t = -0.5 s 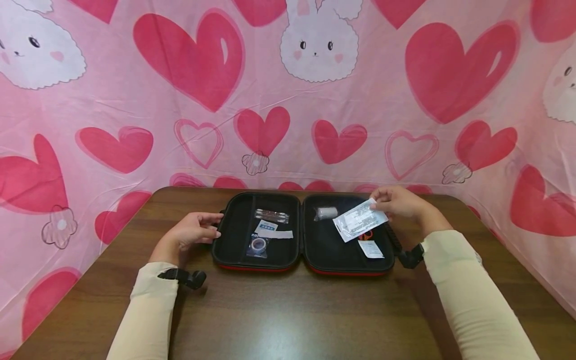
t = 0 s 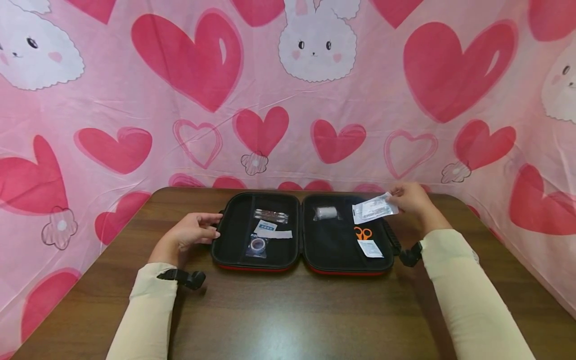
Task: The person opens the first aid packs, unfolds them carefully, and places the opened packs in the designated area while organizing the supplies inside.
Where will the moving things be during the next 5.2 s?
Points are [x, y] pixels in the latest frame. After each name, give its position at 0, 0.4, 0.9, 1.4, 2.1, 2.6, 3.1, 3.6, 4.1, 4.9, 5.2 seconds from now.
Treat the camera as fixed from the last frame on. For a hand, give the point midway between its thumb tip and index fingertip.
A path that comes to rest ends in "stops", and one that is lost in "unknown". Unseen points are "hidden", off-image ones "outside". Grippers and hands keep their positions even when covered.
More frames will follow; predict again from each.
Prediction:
large white dressing packet: [374, 208] [356, 221] [343, 230] [340, 232] [330, 237] stops
right hand: [389, 200] [368, 214] [356, 224] [357, 225] [352, 232] [357, 226] [366, 233] [366, 237] [367, 233] [368, 233] [373, 226]

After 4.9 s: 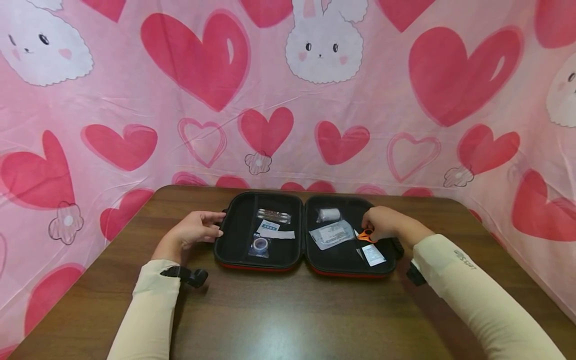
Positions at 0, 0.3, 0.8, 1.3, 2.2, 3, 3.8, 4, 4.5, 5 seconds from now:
orange-handled scissors: [364, 237] [368, 232] [372, 225] [368, 232] [346, 242] [340, 248] stops
small white wipe sachet: [373, 255] [373, 255] [373, 255] [373, 255] [373, 255] [373, 255] [374, 256] [373, 255] [373, 252] [371, 231]
right hand: [370, 235] [376, 228] [377, 220] [373, 225] [357, 236] [363, 233] [373, 256] [372, 255] [373, 249] [376, 229]

